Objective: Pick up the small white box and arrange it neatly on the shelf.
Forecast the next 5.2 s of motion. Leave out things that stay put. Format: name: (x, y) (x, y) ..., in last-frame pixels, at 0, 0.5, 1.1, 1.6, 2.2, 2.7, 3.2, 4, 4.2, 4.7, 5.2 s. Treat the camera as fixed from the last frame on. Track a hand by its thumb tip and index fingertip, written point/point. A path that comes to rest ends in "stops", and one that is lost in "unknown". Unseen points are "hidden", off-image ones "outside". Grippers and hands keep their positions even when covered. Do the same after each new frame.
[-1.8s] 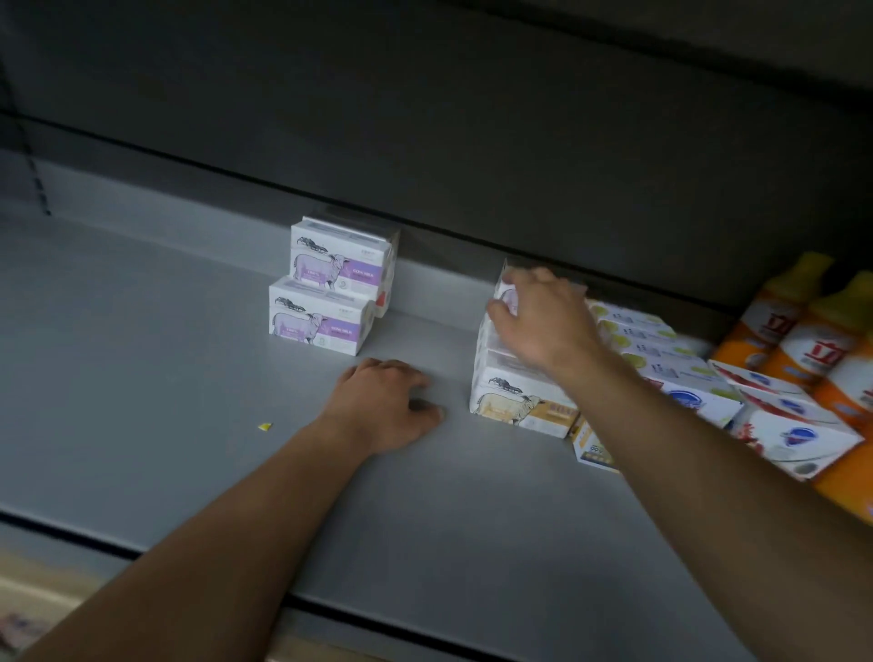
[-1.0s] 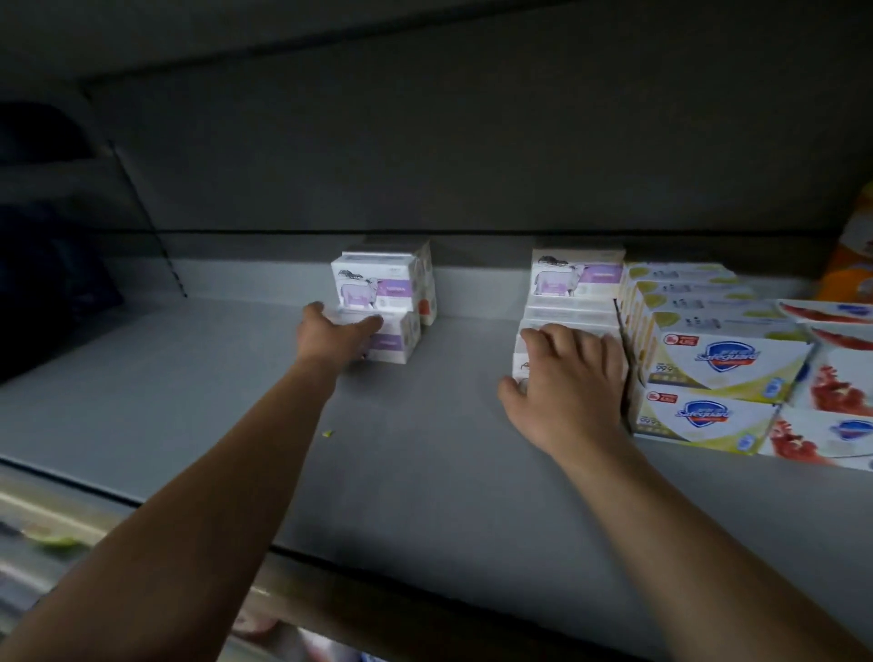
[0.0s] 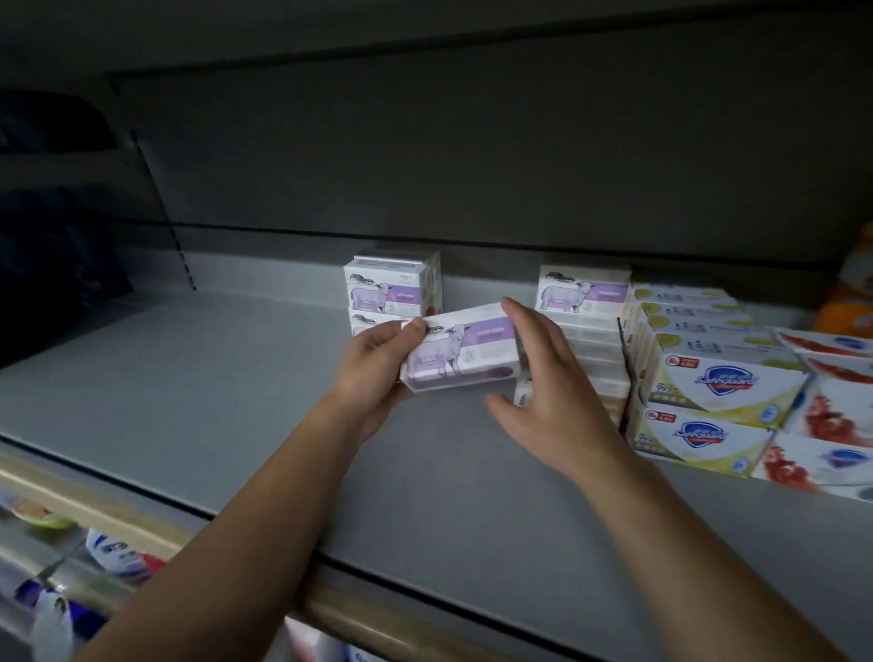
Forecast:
white and purple soap box: (461, 348) (482, 345) (485, 355) (487, 339) (450, 348) (480, 362) (490, 354) (568, 277) (575, 291) (572, 298) (581, 301)
left hand: (426, 326)/(438, 336) (408, 314)/(460, 373) (414, 322)/(476, 381) (434, 356)/(449, 319) (411, 335)/(414, 315) (454, 350)/(447, 342) (417, 330)/(436, 348) (469, 408)/(459, 382) stops
right hand: (488, 391)/(501, 302) (510, 349)/(525, 354) (515, 349)/(522, 368) (526, 351)/(545, 313) (492, 383)/(491, 324) (488, 387)/(495, 336) (488, 372)/(502, 323) (561, 279)/(568, 253) (576, 291)/(575, 268) (537, 311)/(558, 273) (505, 393)/(530, 353)

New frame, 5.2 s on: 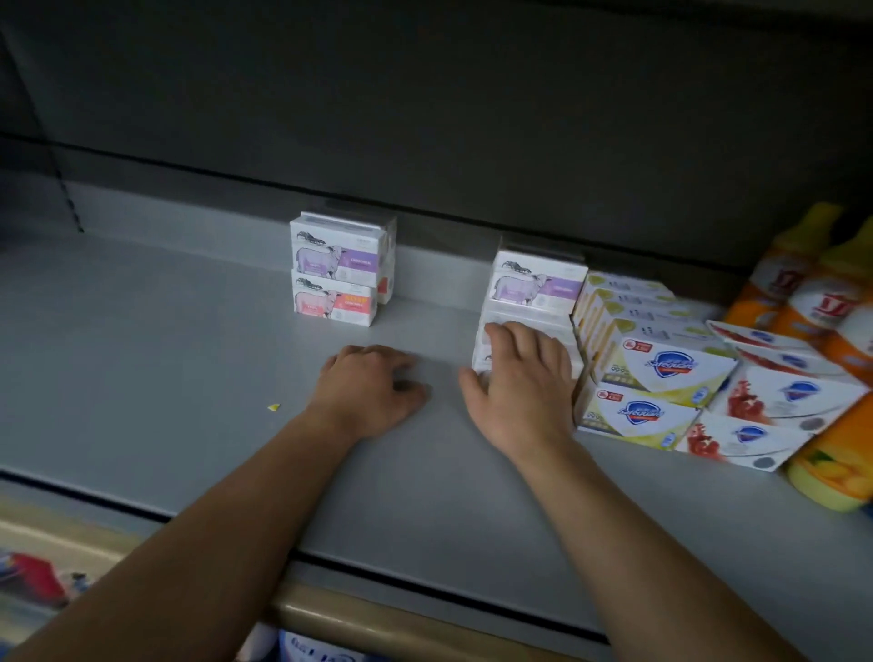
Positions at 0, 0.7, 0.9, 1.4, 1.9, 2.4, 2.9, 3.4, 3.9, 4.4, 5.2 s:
white and purple soap box: (336, 251) (345, 245) (344, 244) (402, 294) (460, 319) (465, 346) (456, 331) (451, 328) (451, 334) (513, 262) (535, 289)
left hand: (427, 385)/(415, 355) (371, 257)/(310, 224) (389, 262)/(305, 211) (431, 291)/(391, 269) (432, 341)/(424, 295) (436, 310)/(434, 352) (422, 329)/(433, 344) (409, 303)/(419, 302) (434, 314)/(430, 309) (431, 343)/(423, 354) (441, 383)/(427, 354)
right hand: (465, 369)/(490, 330) (469, 360)/(489, 339) (466, 362)/(489, 339) (448, 359)/(481, 287) (475, 334)/(498, 291) (511, 311)/(468, 350) (465, 362)/(488, 279) (478, 357)/(478, 295) (460, 357)/(466, 310) (517, 273)/(518, 231) (539, 282)/(540, 263)

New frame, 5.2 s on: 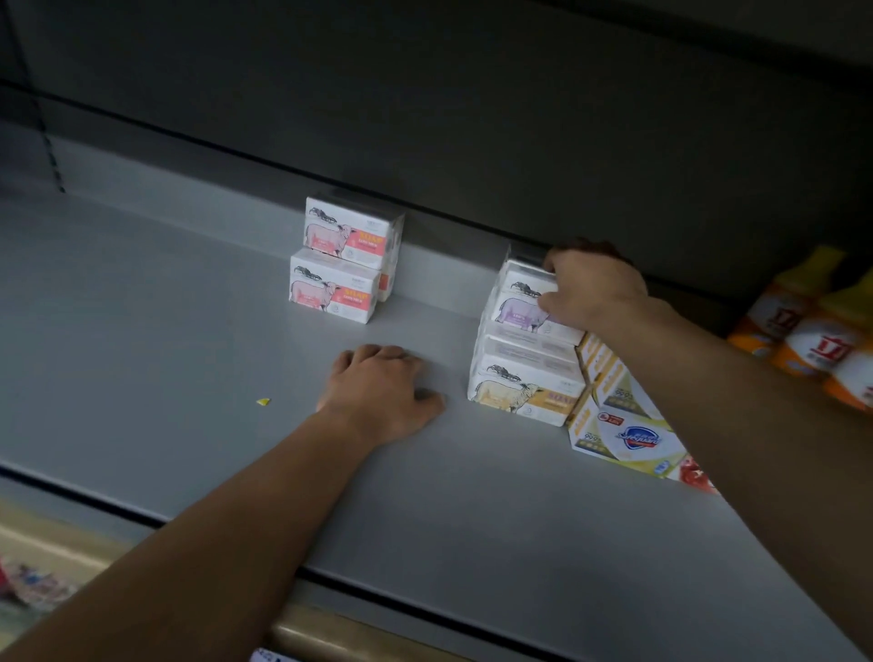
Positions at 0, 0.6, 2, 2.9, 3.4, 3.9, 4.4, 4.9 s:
white and purple soap box: (540, 303) (547, 300) (559, 311) (559, 311) (559, 311) (559, 311) (559, 311) hidden
white and pink soap box: (331, 287) (331, 287) (397, 314) (481, 344) (455, 347) (445, 337) (457, 369) (518, 301)
left hand: (438, 389)/(424, 358) (414, 348)/(404, 326) (375, 278)/(363, 281) (428, 296)/(446, 354) (423, 329)/(433, 328) (428, 311)/(424, 286) (450, 333)/(448, 335) (424, 391)/(406, 370)
right hand: (546, 296)/(548, 277) (481, 306)/(523, 269) (486, 295)/(507, 252) (546, 325)/(506, 354) (488, 359)/(520, 297) (484, 383)/(481, 327) (448, 395)/(465, 341) (522, 325)/(542, 272)

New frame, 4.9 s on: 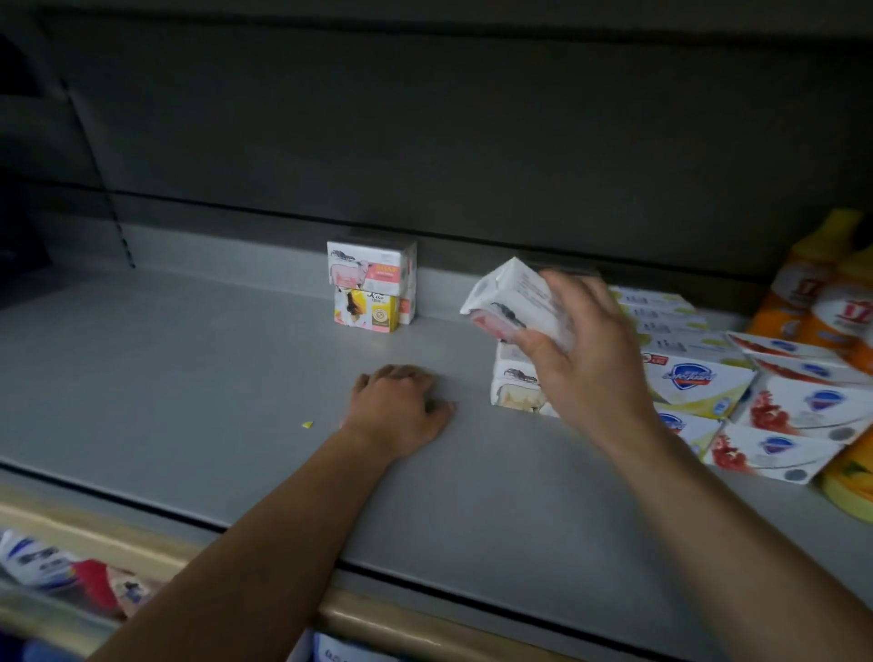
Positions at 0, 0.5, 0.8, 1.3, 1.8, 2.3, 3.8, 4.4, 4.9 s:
white and pink soap box: (520, 308) (554, 312) (556, 325) stops
white and pink soap box: (366, 268) (366, 268) (366, 268) (366, 268) (364, 267) (361, 268) (474, 378) (457, 384) (480, 383)
left hand: (448, 402)/(432, 384) (445, 399)/(432, 375) (444, 400)/(433, 373) (444, 399)/(430, 376) (383, 280)/(339, 266) (382, 267)/(345, 259) (420, 323)/(437, 373) (433, 358)/(444, 357) (456, 399)/(458, 352)
right hand: (522, 329)/(535, 279) (546, 309)/(535, 272) (549, 313)/(543, 275) (500, 332)/(529, 290) (508, 342)/(535, 288) (511, 345)/(536, 290) (526, 352)/(486, 427) (488, 431)/(487, 340) (488, 412)/(498, 364)

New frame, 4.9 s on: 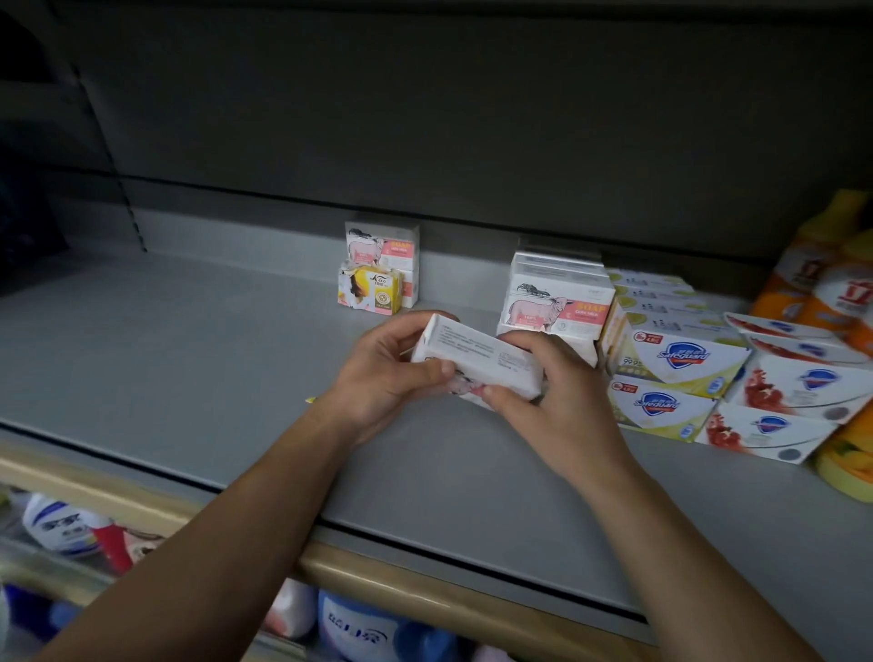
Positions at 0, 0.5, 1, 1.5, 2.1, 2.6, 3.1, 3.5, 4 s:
white and pink soap box: (477, 360) (492, 345) (546, 308) (546, 319) (550, 322) (560, 320) stops
crumpled yellow and white soap box: (370, 288) (370, 288) (370, 288) (370, 288) (370, 288) (373, 288) (375, 291) (411, 316) (457, 332)
left hand: (453, 375)/(456, 329) (431, 331)/(446, 328) (463, 401)/(453, 370) (461, 400)/(451, 368) (449, 376)/(443, 357) (381, 288)/(339, 279) (385, 293)/(355, 289) (398, 312)/(392, 312) (438, 357)/(428, 313)
right hand: (485, 389)/(495, 342) (494, 367)/(507, 313) (542, 306)/(548, 257) (547, 312)/(541, 270) (514, 331)/(538, 282) (517, 324)/(540, 286) (515, 323)/(538, 287) (511, 336)/(537, 287) (478, 350)/(480, 306)

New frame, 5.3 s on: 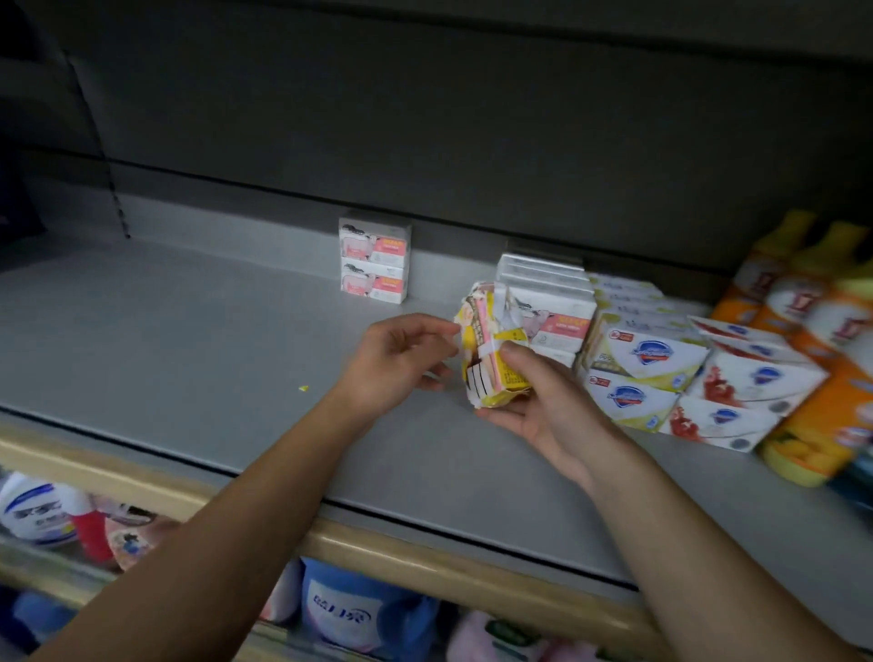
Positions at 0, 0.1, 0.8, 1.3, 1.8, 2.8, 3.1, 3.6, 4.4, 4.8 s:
crumpled yellow and white soap box: (492, 347) (545, 370) outside outside outside hidden hidden hidden hidden hidden
white and pink soap box: (374, 243) (374, 243) (374, 243) (374, 243) (374, 243) (374, 243) (374, 237) (371, 251) (422, 330) (428, 351)
left hand: (447, 345)/(460, 336) (487, 376)/(497, 366) (726, 548)/(688, 484) (713, 541)/(686, 482) (688, 512)/(685, 475) (395, 263)/(379, 243) (400, 251)/(378, 215) (378, 258)/(370, 230) (428, 324)/(428, 295) (427, 334)/(439, 310)
right hand: (497, 352)/(481, 345) (541, 377)/(523, 375) outside outside outside (496, 332)/(523, 285) (496, 327)/(522, 287) (499, 329)/(519, 287) (496, 316)/(500, 269) (443, 375)/(451, 308)

